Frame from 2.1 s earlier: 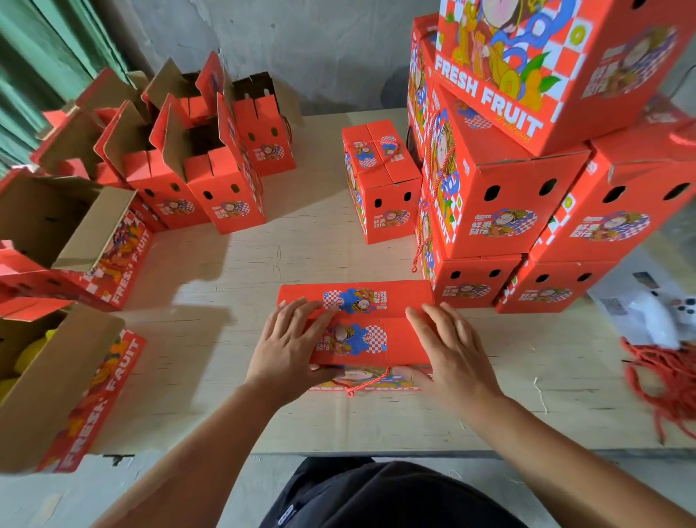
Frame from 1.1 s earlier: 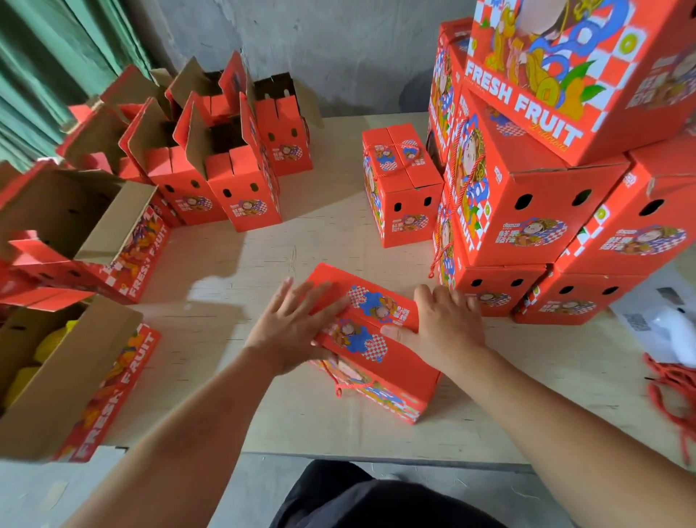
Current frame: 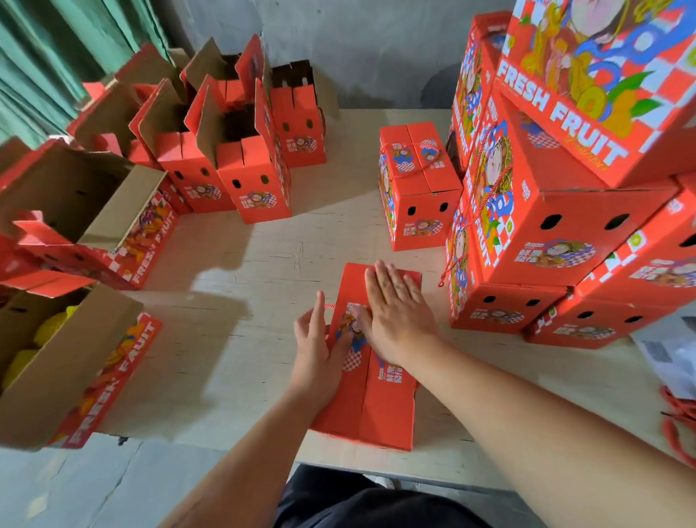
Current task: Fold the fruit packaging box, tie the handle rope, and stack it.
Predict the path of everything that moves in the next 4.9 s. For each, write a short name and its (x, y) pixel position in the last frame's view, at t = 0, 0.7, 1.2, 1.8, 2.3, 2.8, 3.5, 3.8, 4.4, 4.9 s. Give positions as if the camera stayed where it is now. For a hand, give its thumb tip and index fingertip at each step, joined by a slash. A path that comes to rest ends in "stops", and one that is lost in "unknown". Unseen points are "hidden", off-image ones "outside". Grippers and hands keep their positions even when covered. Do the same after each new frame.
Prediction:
red fruit box with rope handles: (368, 354) (369, 361) (364, 353) (362, 348) (330, 300) (353, 265) (400, 254) (404, 254) (412, 248) (410, 226)
red fruit box with rope handles: (419, 184) (419, 184) (419, 184) (419, 184) (419, 184) (419, 184) (419, 184) (419, 184) (410, 157) (411, 151)
left hand: (344, 335)/(318, 293) (350, 287)/(358, 260) (449, 391)/(462, 377) (420, 362)/(437, 332) (324, 279)/(320, 249) (358, 320)/(341, 282) (377, 298)/(387, 273) (369, 254)/(369, 250) (415, 185)/(390, 168) (389, 170)/(387, 154)
right hand: (358, 304)/(372, 267) (417, 332)/(409, 346) unknown

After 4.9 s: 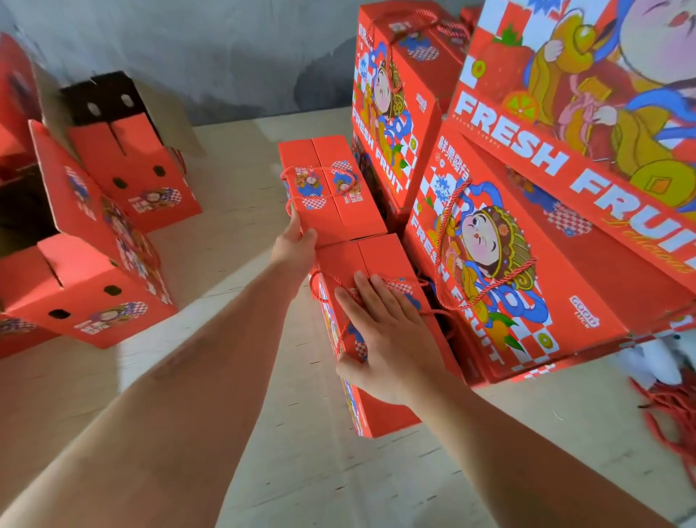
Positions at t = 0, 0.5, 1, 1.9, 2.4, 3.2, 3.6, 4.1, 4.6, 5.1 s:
red fruit box with rope handles: (383, 332) (391, 325) (391, 324) (400, 331) stops
red fruit box with rope handles: (328, 196) (341, 189) stops
left hand: (309, 231)/(297, 206) (332, 227)/(324, 211) (345, 344)/(369, 353) outside outside outside outside outside outside outside
right hand: (339, 354)/(344, 285) (354, 349)/(348, 280) (353, 346)/(367, 286) outside outside outside outside outside (370, 520)/(369, 470) outside/(367, 484)

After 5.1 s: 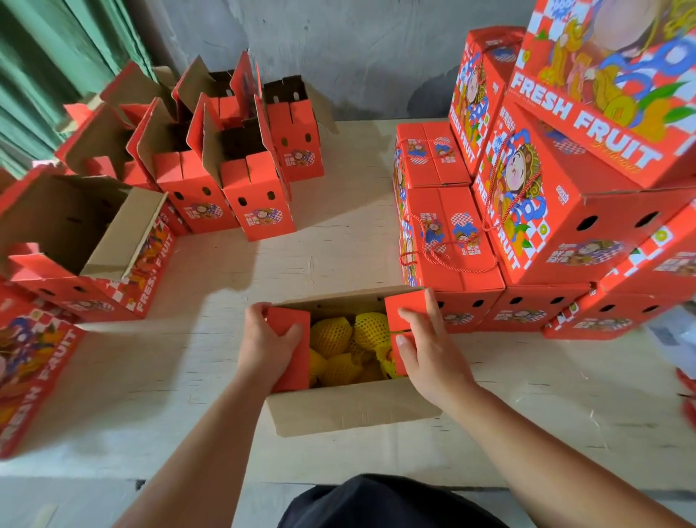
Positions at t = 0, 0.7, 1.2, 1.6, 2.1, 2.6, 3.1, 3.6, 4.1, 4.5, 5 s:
red fruit box with rope handles: (351, 357) (351, 362) (354, 358) (357, 355) (347, 348) (343, 349) (348, 348) (351, 349) (351, 348) (357, 342) (345, 346)
left hand: (298, 321)/(269, 306) (250, 320)/(268, 319) (287, 333)/(299, 327) (319, 329)/(299, 301) (250, 312)/(259, 296) (305, 340)/(301, 332) (311, 334)/(291, 329) (249, 304)/(248, 288) (223, 300)/(231, 293) (283, 315)/(291, 320) (296, 317)/(295, 302)
right hand: (402, 333)/(402, 309) (410, 323)/(410, 292) (405, 320)/(399, 309) (400, 337)/(422, 298) (432, 361)/(425, 363) (382, 357)/(404, 323) (380, 336)/(405, 290) (415, 282)/(426, 291) (399, 306)/(400, 295) (400, 280)/(419, 257) (363, 387)/(379, 325)

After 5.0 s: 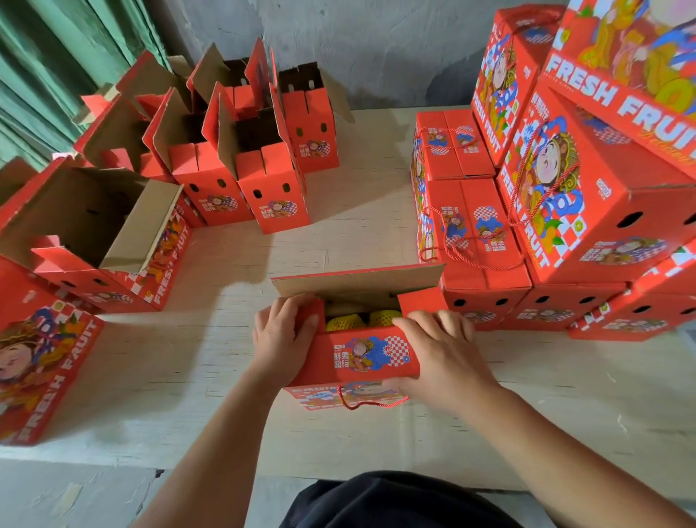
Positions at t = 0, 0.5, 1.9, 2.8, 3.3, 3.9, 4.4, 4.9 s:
red fruit box with rope handles: (364, 345) (360, 345) (323, 345) (327, 347) (340, 348) (355, 363) stops
left hand: (313, 314)/(312, 299) (319, 332)/(310, 331) (274, 395)/(276, 365) (324, 355)/(336, 330) (303, 364)/(347, 314) (318, 414)/(311, 344) (332, 404)/(311, 336) (276, 292)/(294, 284)
right hand: (382, 387)/(398, 323) (394, 362)/(409, 331) (345, 319)/(369, 299) (352, 366)/(370, 317) (363, 365)/(371, 313) (372, 407)/(405, 340) (369, 408)/(400, 321) (423, 311)/(432, 289)

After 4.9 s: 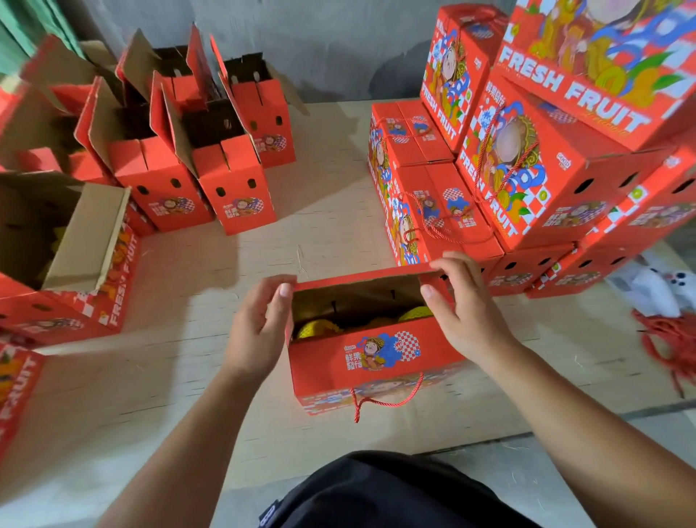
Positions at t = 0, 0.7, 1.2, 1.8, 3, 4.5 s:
red fruit box with rope handles: (373, 345) (379, 347) (376, 344) (376, 347) (376, 349) (364, 360)
left hand: (284, 286)/(296, 277) (336, 323)/(295, 288) (335, 322)/(318, 293) (343, 343)/(323, 292) (298, 332)/(293, 314) (317, 321)/(312, 320)
right hand: (428, 286)/(429, 265) (426, 288)/(420, 279) (421, 309)/(437, 290) (413, 322)/(425, 277) (444, 313)/(438, 312) (373, 333)/(372, 351)

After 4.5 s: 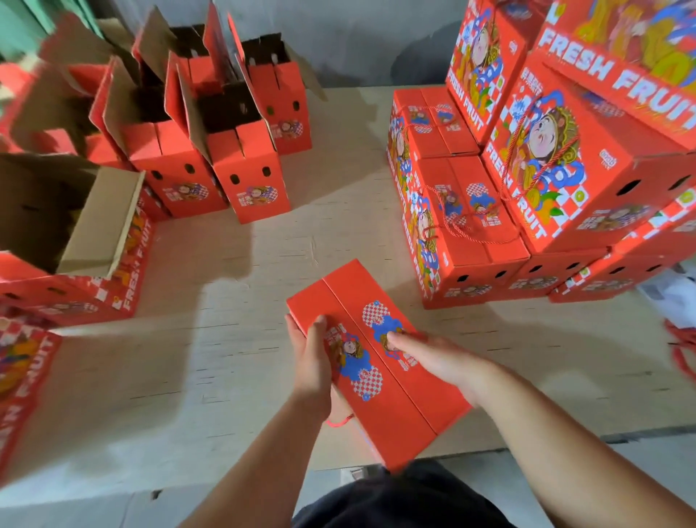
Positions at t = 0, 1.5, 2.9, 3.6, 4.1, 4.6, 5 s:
red fruit box with rope handles: (376, 361) (368, 299) (389, 293) (402, 245) (541, 126) (537, 126) (520, 37)
left hand: (329, 318)/(324, 316) (324, 287)/(328, 271) (376, 289)/(366, 280) (374, 252)/(390, 248) (516, 147)/(495, 129) (510, 141)/(482, 137) (501, 71)/(487, 55)
right hand: (387, 334)/(385, 352) (377, 170)/(347, 186) (411, 307)/(416, 308) (451, 274)/(435, 239) (628, 127)/(597, 131) (612, 153)/(560, 181) (562, 71)/(539, 90)

